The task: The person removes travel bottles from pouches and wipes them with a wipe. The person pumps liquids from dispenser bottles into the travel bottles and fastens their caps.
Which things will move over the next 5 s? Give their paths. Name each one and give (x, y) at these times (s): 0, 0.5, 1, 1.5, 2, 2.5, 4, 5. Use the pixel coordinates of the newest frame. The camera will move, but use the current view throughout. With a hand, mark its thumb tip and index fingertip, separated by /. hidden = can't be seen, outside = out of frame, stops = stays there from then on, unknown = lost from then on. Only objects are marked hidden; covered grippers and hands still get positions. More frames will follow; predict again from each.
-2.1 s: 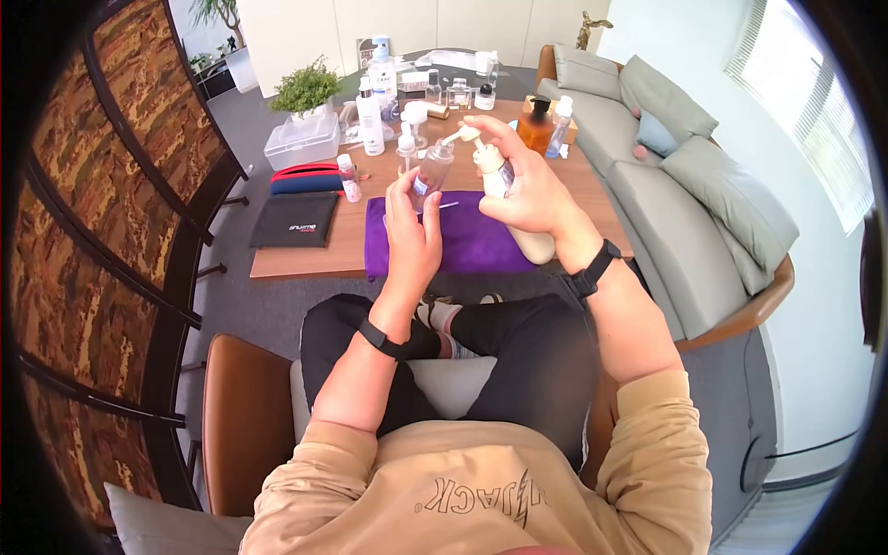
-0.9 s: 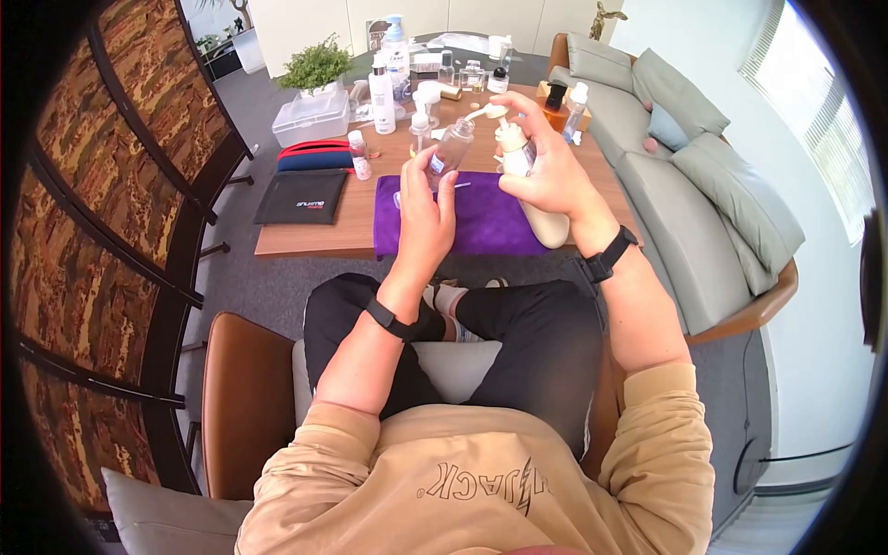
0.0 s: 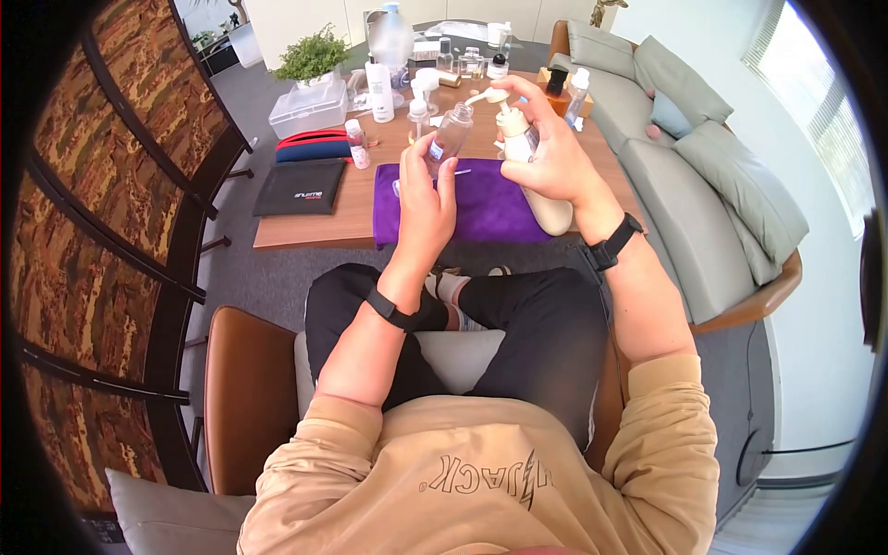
cream pump dispenser bottle: (530, 166) (529, 169) (522, 105) (474, 105) (469, 107) (424, 119) stops
clear travel bottle with blue label: (448, 137) (450, 137) (423, 133) (421, 131) (416, 130) (379, 145) (446, 134) (443, 134)
white spray cap with clear cover and tube: (398, 187) (398, 187) (398, 187) (398, 187) (398, 187) (417, 173) (462, 101) (460, 103)
left hand: (451, 160)/(433, 135) (451, 161)/(433, 135) (429, 156)/(412, 138) (427, 157)/(411, 139) (421, 158)/(407, 138) (393, 168)/(378, 146) (447, 159)/(433, 138) (447, 161)/(436, 139)
right hand: (507, 162)/(494, 85) (506, 164)/(492, 87) (521, 55)/(525, 47) (466, 64)/(482, 53) (468, 76)/(491, 49) (428, 174)/(415, 160) (461, 120)/(465, 86) (472, 109)/(484, 62)

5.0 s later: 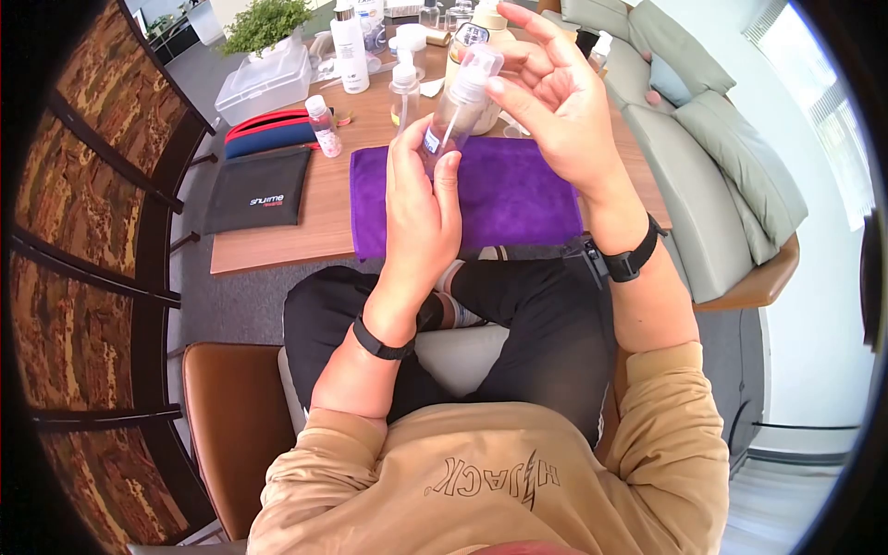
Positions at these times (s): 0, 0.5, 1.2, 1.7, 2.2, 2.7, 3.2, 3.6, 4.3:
clear travel bottle with blue label: (450, 122) (451, 124) (456, 118) (422, 116) (354, 97) (356, 107) (361, 115) stops
white spray cap with clear cover and tube: (476, 74) (478, 75) (483, 74) (443, 52) (353, 46) (353, 68) (357, 76) stops
clear travel bottle with yellow label: (404, 107) (404, 107) (404, 107) (404, 107) (404, 107) (404, 107) (404, 107) (404, 107) (423, 112)
white lotion pump head with tube: (405, 71) (405, 71) (405, 71) (405, 71) (405, 71) (405, 71) (405, 71) (405, 71) (442, 62)
right hand: (491, 82)/(506, 15) (479, 89)/(483, 19) (467, 91)/(469, 40) (430, 76)/(419, 26) (347, 59)/(343, 29) (354, 76)/(328, 57) (361, 84)/(333, 51) (401, 72)/(416, 16) (413, 82)/(446, 40)

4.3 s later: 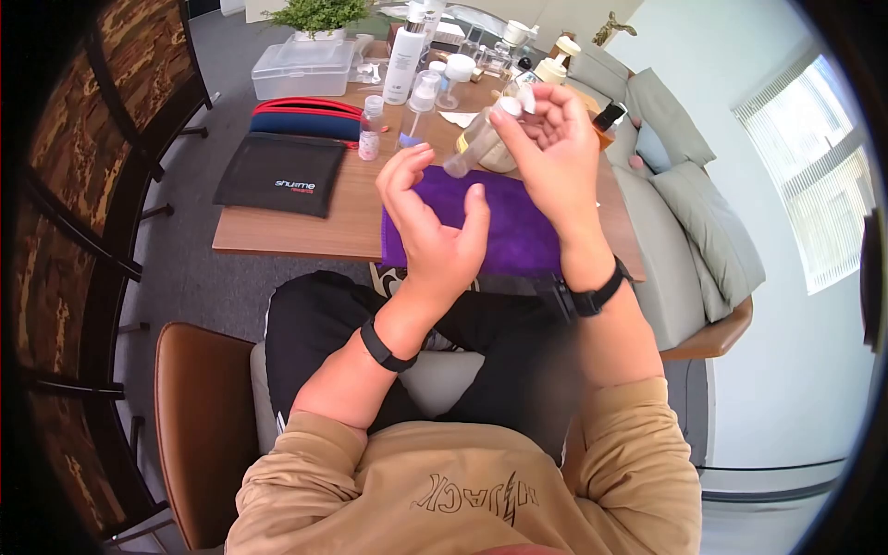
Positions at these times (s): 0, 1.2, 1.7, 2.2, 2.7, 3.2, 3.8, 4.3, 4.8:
cream pump dispenser bottle: (516, 122) (516, 122) (516, 122) (516, 122) (516, 122) (516, 122) (516, 122) (563, 117) (574, 108)
clear travel bottle with yellow label: (476, 143) (491, 165) (488, 163) (487, 169) (502, 161) (466, 153) stops
white lotion pump head with tube: (511, 105) (534, 132) (531, 127) (540, 135) (632, 113) (581, 160) (522, 190) (557, 197) (557, 197)
left hand: (475, 189)/(430, 152) (501, 187)/(486, 157) (498, 187)/(482, 159) (500, 188)/(484, 161) (506, 190)/(492, 162) (480, 182)/(466, 153) stops
right hand: (491, 116)/(523, 88) (517, 140)/(502, 118) (524, 139)/(515, 111) (522, 143)/(515, 121) (621, 113)/(605, 88) (577, 158)/(576, 144) (522, 189)/(531, 173) (506, 84)/(613, 32) (543, 89)/(613, 34)

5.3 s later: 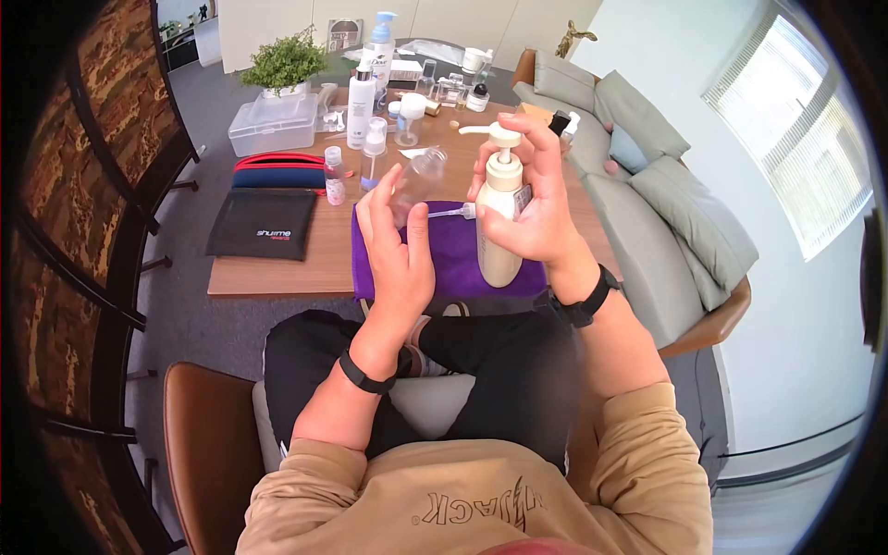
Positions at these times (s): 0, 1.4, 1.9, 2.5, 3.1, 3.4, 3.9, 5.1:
right hand: (479, 213)/(498, 117) (472, 228)/(489, 125) (464, 231)/(471, 125) (464, 227)/(473, 120) (469, 221)/(478, 115) (469, 223)/(481, 118) (472, 218)/(488, 115) (478, 220)/(503, 113)

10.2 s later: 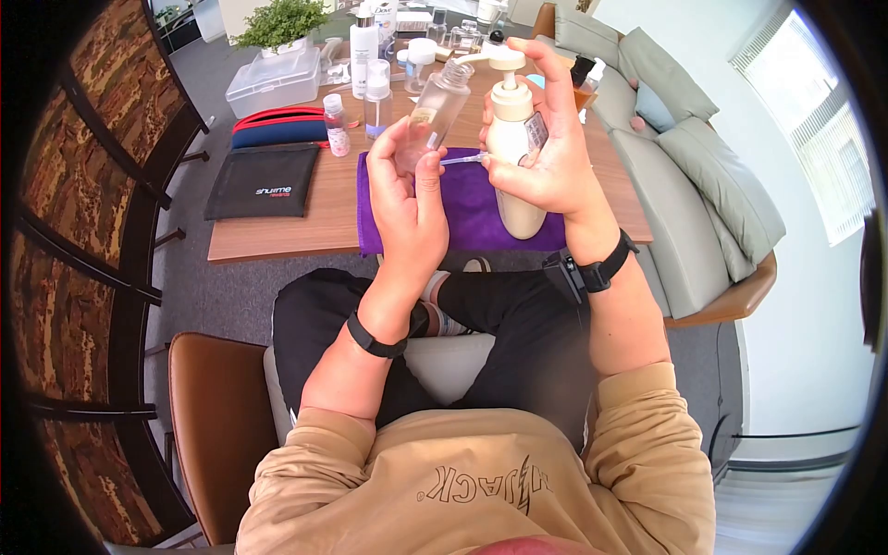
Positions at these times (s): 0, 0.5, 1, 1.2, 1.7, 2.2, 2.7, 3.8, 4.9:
cream pump dispenser bottle: (518, 154) (515, 154) (516, 155) (517, 156) (513, 156) (531, 155) (524, 100) (458, 85) (458, 77)
clear travel bottle with yellow label: (433, 115) (434, 115) (435, 115) (435, 115) (435, 114) (433, 114) (415, 114) (405, 114) hidden
right hand: (489, 162)/(512, 43) (488, 164)/(511, 43) (488, 163)/(514, 43) (488, 163)/(516, 43) (487, 163)/(511, 43) (506, 153)/(550, 42) (501, 72)/(545, 17) (434, 63)/(488, 20) (427, 78)/(459, 43)

